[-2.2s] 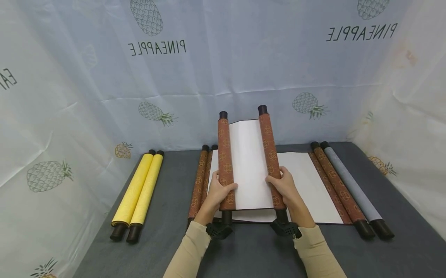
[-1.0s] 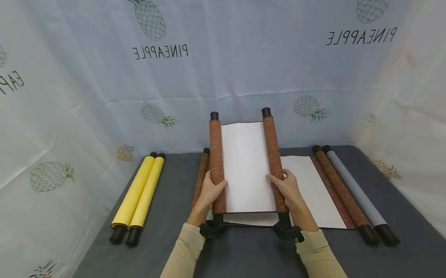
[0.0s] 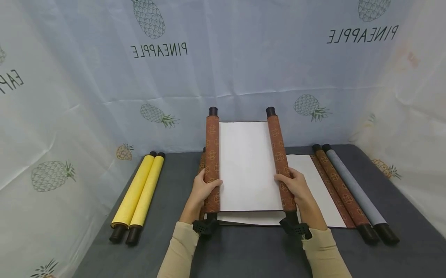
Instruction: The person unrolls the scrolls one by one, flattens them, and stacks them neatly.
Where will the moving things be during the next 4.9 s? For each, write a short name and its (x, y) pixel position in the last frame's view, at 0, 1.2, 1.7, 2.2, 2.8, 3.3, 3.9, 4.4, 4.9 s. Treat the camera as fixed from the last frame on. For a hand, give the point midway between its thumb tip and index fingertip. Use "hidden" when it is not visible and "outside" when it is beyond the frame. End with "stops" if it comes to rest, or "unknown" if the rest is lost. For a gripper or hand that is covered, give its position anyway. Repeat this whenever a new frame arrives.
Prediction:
left hand: (215, 174) (213, 173) (210, 174) (210, 177) (204, 172) (200, 172) (201, 173) (195, 170) (195, 173)
right hand: (279, 173) (285, 173) (292, 173) (293, 172) (291, 171) (296, 173) stops

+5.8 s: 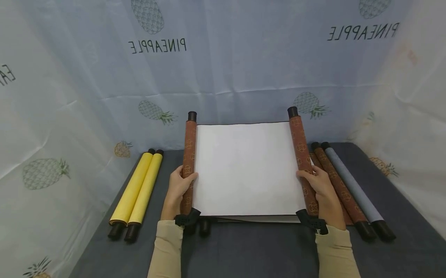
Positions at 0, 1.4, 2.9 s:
left hand: (191, 171) (182, 169) (177, 166)

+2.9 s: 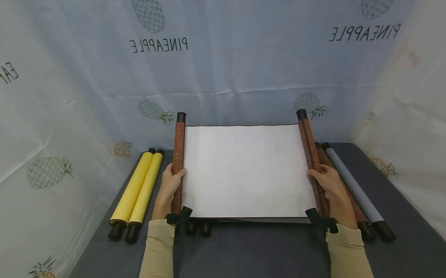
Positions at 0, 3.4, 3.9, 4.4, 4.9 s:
brown patterned scroll: (246, 170) (247, 173) (247, 173) (250, 174) (253, 176)
left hand: (178, 166) (171, 168) (170, 167) (169, 164) (178, 166)
right hand: (318, 167) (331, 170) unknown

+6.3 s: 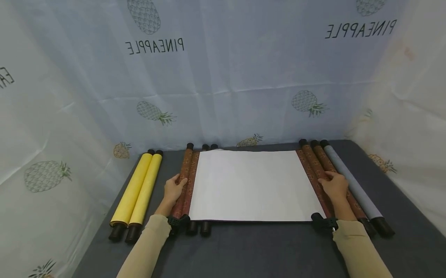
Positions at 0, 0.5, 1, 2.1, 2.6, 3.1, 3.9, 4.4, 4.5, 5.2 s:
yellow scroll: (141, 188) (141, 188) (141, 188) (141, 188) (141, 188) (141, 188) (142, 187) (150, 180) (153, 179) (190, 170)
left hand: (179, 178) (182, 178) (181, 180) (128, 187) unknown
right hand: (327, 178) (327, 179) (327, 177) (249, 196) (239, 203) (238, 205) (235, 207) (234, 206) (234, 206) (228, 198)

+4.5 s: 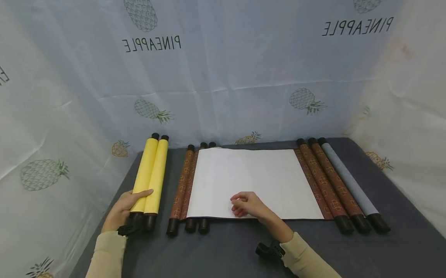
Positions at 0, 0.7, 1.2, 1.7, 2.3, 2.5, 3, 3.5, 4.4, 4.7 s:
yellow scroll: (151, 177) (188, 168) (221, 161) (240, 156) (241, 156) (242, 156) (246, 159) stops
left hand: (145, 196) (186, 187) (220, 180) (239, 176) (239, 177) (239, 177) (240, 178) (238, 176) (232, 176) (228, 175)
right hand: (231, 203) (226, 196) (232, 177) (245, 169) (252, 168) (254, 167) (259, 169) (252, 172) (260, 169) (265, 170)

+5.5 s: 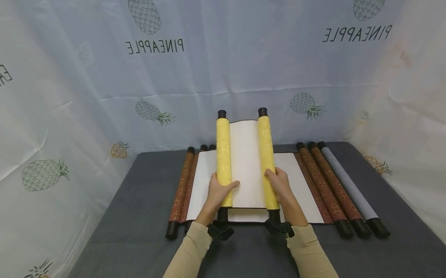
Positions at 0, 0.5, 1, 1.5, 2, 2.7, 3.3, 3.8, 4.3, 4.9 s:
left hand: (230, 178) (228, 179) (229, 178) (221, 177) (222, 175) (221, 178) (218, 179) (213, 177) stops
right hand: (267, 172) (269, 174) (276, 173) (274, 172) (275, 172) (279, 174) (282, 172) stops

